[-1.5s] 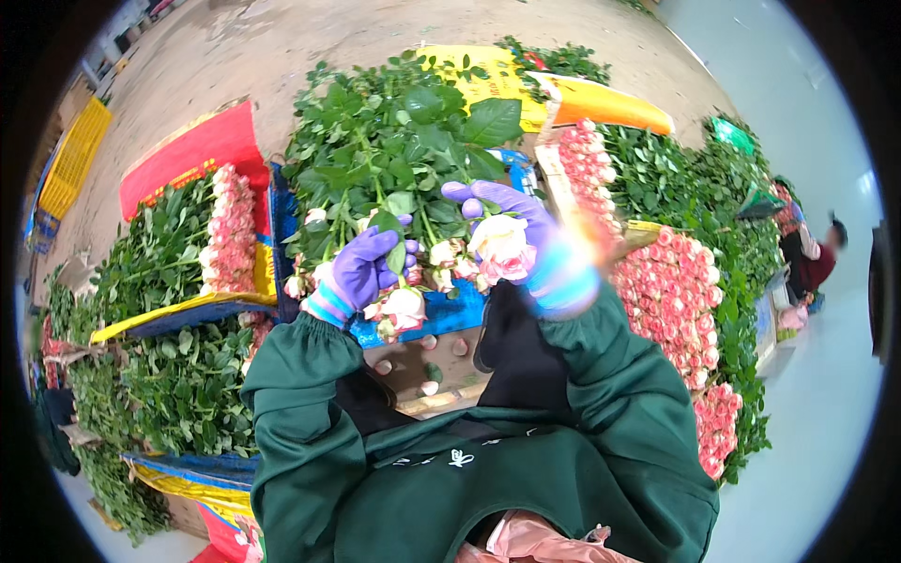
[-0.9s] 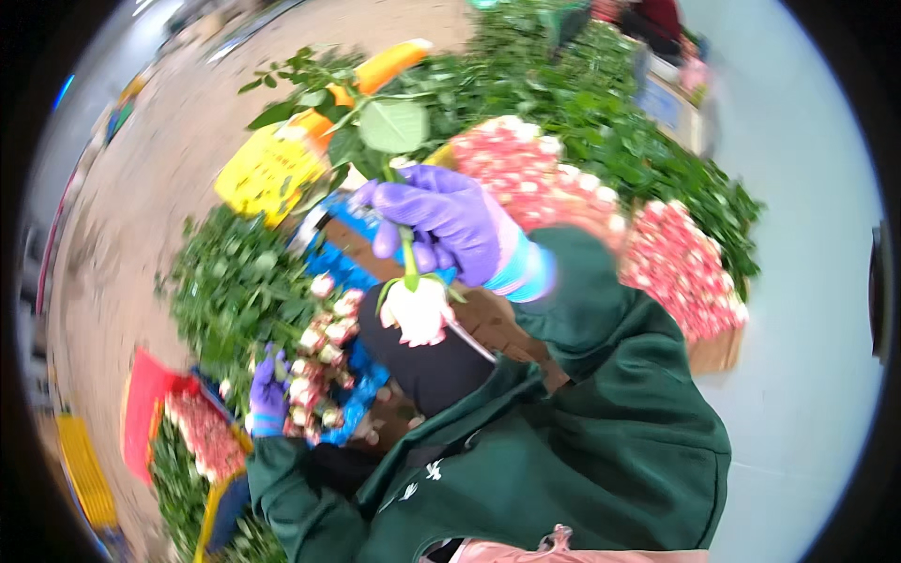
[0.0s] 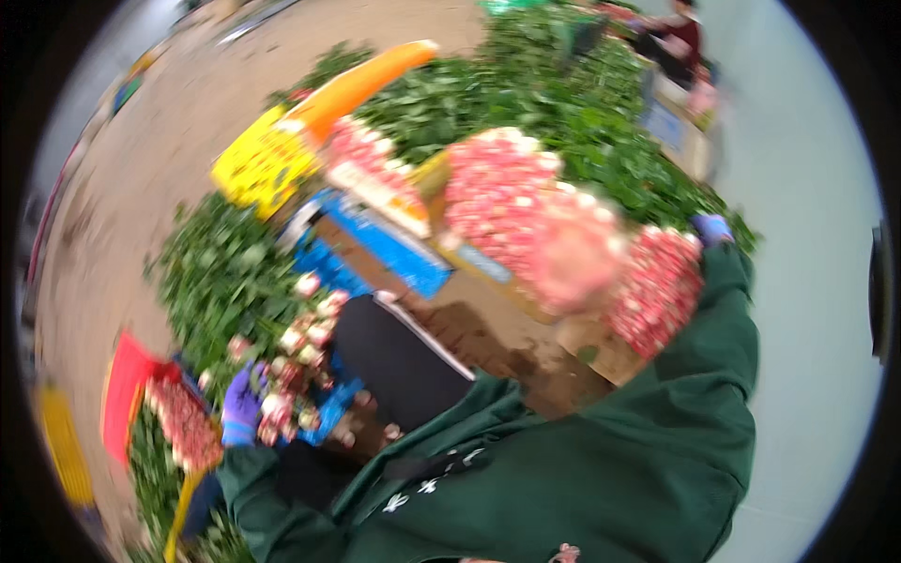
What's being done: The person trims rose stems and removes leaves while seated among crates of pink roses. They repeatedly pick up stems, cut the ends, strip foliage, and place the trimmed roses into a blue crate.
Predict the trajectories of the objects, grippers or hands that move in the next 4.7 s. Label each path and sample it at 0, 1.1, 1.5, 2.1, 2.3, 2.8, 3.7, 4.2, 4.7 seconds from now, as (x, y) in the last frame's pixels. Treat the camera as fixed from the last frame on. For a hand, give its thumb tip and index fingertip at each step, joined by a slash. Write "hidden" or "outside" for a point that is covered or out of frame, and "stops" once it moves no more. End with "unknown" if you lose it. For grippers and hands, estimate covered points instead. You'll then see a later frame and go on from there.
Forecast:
pale pink rose with leafy stem: hidden (203, 330) (241, 278) (757, 204) (735, 230) (707, 217) hidden hidden hidden
cream-pink rosebud with leafy stem: hidden hidden hidden hidden hidden hidden hidden (255, 291) (220, 288)
left hand: (240, 381)/(248, 367) (193, 389)/(196, 368) (213, 374)/(217, 354) (228, 356)/(237, 344) (233, 345)/(241, 331) (223, 381)/(230, 365) (161, 392)/(166, 373) (151, 401)/(158, 383) (154, 394)/(161, 375)
right hand: (683, 217)/(687, 218) (221, 341)/(218, 348) (248, 285)/(239, 294) (747, 205)/(756, 197) (714, 238)/(714, 231) (693, 215)/(693, 224) (519, 133)/(510, 112) (274, 320)/(264, 285) (240, 321)/(252, 322)

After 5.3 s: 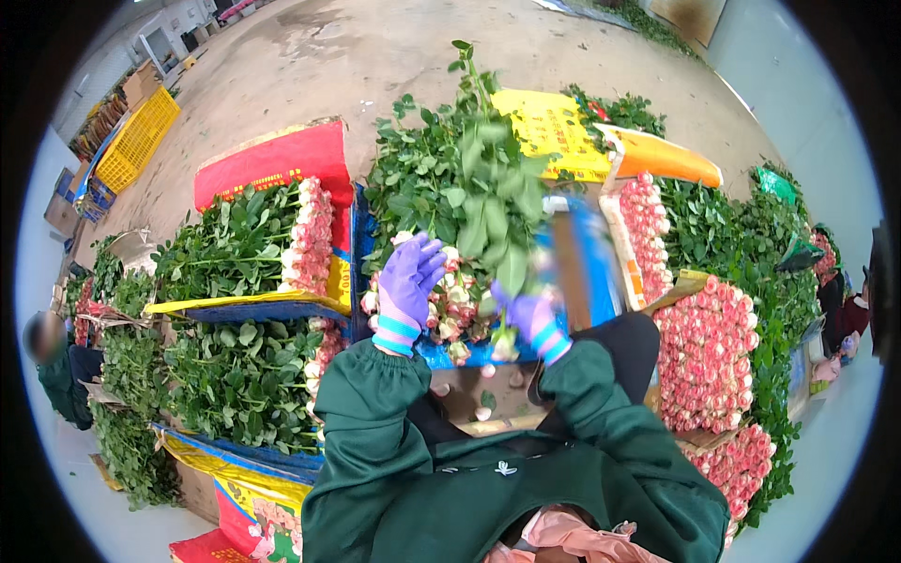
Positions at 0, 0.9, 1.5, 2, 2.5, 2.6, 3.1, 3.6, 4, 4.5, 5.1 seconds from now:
cream-pink rosebud with leafy stem: (498, 225) (609, 256) (578, 300) (579, 307) (592, 271) (645, 227) (704, 262) hidden hidden hidden hidden
cream-pink rosebud with leafy stem: hidden hidden hidden hidden hidden hidden hidden hidden (495, 240) (526, 195) (509, 187)
left hand: (412, 243)/(426, 236) (485, 327)/(489, 321) (499, 343)/(502, 341) (484, 357)/(486, 354) (487, 359)/(489, 357) (493, 355)/(494, 354) (496, 349)/(497, 353) (504, 353)/(509, 352) (522, 349)/(528, 346) (483, 256)/(472, 241) (460, 172)/(456, 174)
right hand: (502, 292)/(503, 285) (605, 292)/(603, 293) (586, 362)/(586, 352) (580, 356)/(580, 361) (600, 331)/(604, 319) (636, 243)/(636, 240) (690, 248)/(686, 250) (673, 217)/(683, 216) (490, 262)/(509, 253) (537, 207)/(533, 206) (520, 204)/(528, 196)

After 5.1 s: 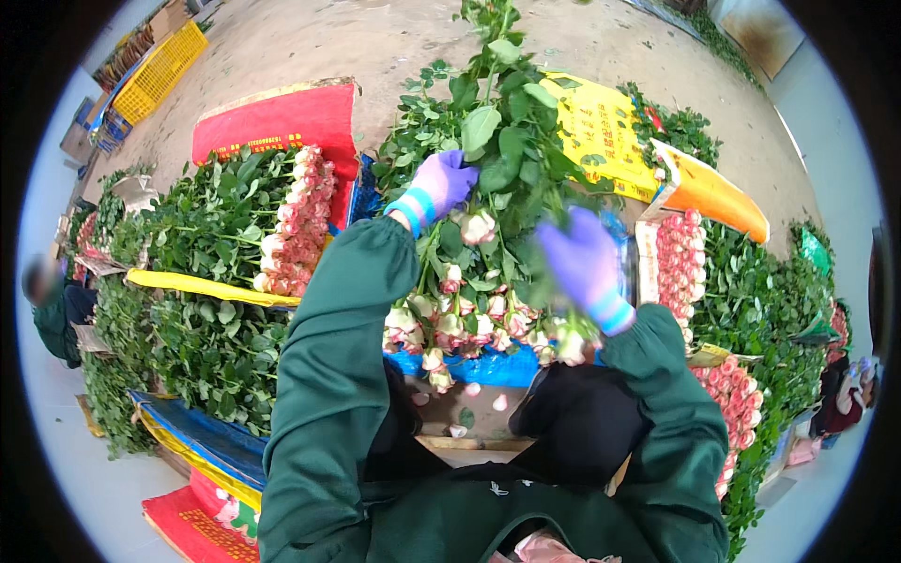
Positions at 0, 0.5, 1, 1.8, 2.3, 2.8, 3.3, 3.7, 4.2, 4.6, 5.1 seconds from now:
open pink rose with leafy stem: (481, 148) (498, 200) (496, 266) (543, 267) (569, 222) (626, 113) (578, 113) stops
cream-pink rose with leafy stem: hidden hidden hidden hidden hidden hidden (527, 257) (555, 225) (538, 279) (560, 259) (515, 296)
left hand: (487, 174)/(482, 174) (486, 255)/(498, 259) (496, 327)/(524, 327) (561, 413)/(577, 382) (492, 356)/(503, 354) (514, 367)/(524, 361) (511, 375)/(521, 366) (465, 345)/(474, 336) (468, 329)/(490, 330) (491, 348)/(496, 346) (453, 359)/(457, 353)
right hand: (550, 237)/(563, 226) (508, 266)/(521, 257) (544, 310)/(530, 303) (567, 377)/(556, 359) (595, 287)/(584, 285) (660, 141)/(653, 143) (513, 277)/(536, 271) (539, 221)/(541, 225) (532, 287)/(521, 281) (540, 292)/(539, 286) (502, 369)/(507, 354)

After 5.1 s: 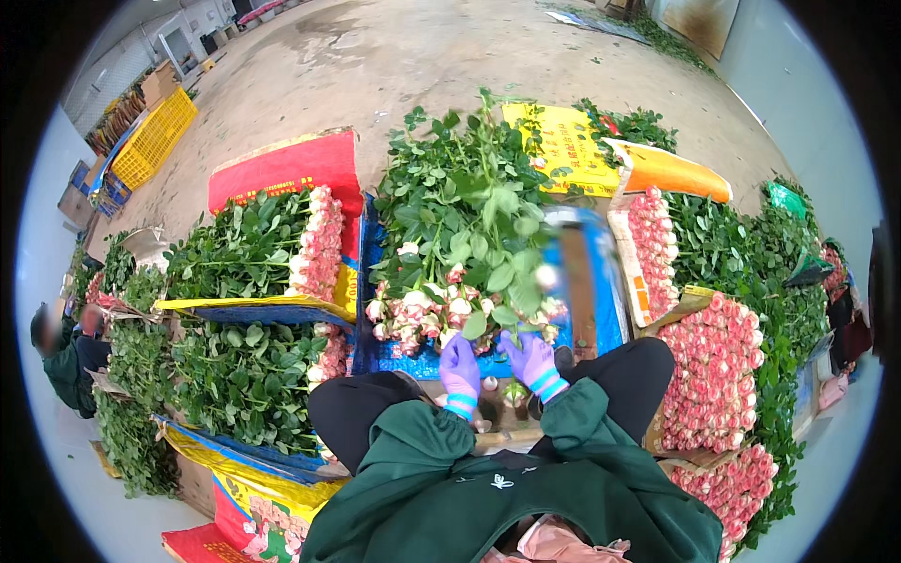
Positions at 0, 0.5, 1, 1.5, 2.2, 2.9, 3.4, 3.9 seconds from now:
cream-pink rose with leafy stem: (504, 274) (548, 272) (578, 302) (614, 240) (588, 296) (585, 307) (721, 294) (782, 376)
left hand: (464, 340)/(466, 336) (556, 357)/(561, 331) (605, 372)/(624, 350) (530, 302)/(537, 285) (669, 404)/(678, 377) (591, 385)/(624, 373) (530, 330)/(530, 322) (538, 347)/(537, 336)
right hand: (507, 338)/(509, 327) (553, 290)/(529, 275) (589, 347)/(583, 319) (611, 303)/(613, 303) (591, 356)/(593, 358) (581, 356)/(581, 357) (709, 324)/(707, 315) (760, 373)/(759, 374)

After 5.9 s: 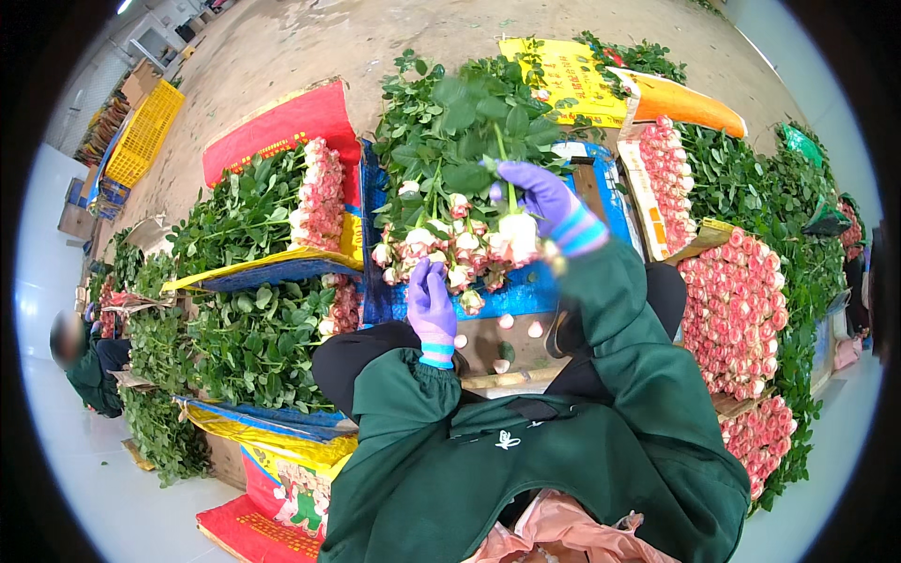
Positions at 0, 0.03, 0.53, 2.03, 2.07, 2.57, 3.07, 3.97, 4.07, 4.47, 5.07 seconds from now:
cream-pink rose with leafy stem: (497, 145) (495, 139) (586, 160) (602, 252) (601, 251) (596, 252) (597, 250) (346, 99) (255, 137) (251, 227) (253, 205)
left hand: (433, 273)/(428, 258) (433, 274)/(426, 259) (548, 281)/(555, 225) (501, 274)/(497, 260) (499, 274)/(494, 261) (502, 282)/(497, 265) (492, 290)/(490, 275) (398, 143)/(406, 142) (308, 150)/(315, 145) (278, 219)/(281, 221) (288, 199)/(281, 194)
right hand: (504, 171)/(484, 170) (501, 168)/(482, 166) (603, 173)/(546, 150) (608, 318)/(608, 323) (608, 319)/(608, 325) (599, 344)/(596, 330) (594, 320)/(594, 321) (486, 141)/(474, 112) (492, 149)/(483, 127) (502, 173)/(495, 161) (506, 205)/(527, 220)

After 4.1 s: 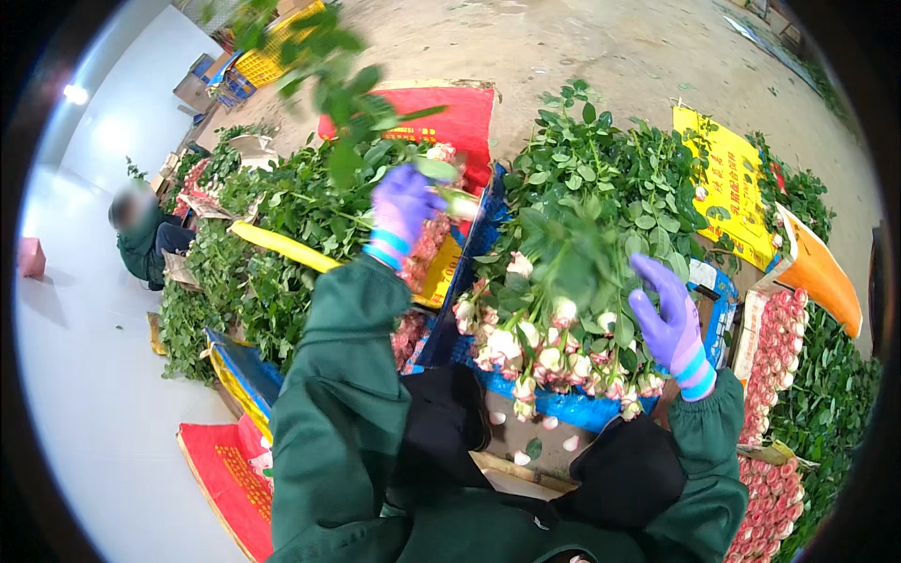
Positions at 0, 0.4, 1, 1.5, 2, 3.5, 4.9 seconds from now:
cream-pink rose with leafy stem: (363, 134) (343, 207) (344, 201) hidden hidden hidden hidden
cream-pink rosebud with leafy stem: hidden hidden hidden (627, 272) (626, 263) (728, 361) (668, 385)
left hand: (424, 174)/(435, 170) (375, 209)/(377, 214) (385, 212)/(380, 199) (552, 339)/(556, 311) (536, 316)/(540, 294) (583, 407)/(596, 386) (555, 415)/(564, 397)
right hand: (634, 297)/(639, 261) (629, 310)/(628, 288) (613, 321)/(625, 344) (620, 342)/(628, 346) (590, 354)/(591, 348) (689, 427)/(694, 419) (636, 445)/(633, 447)

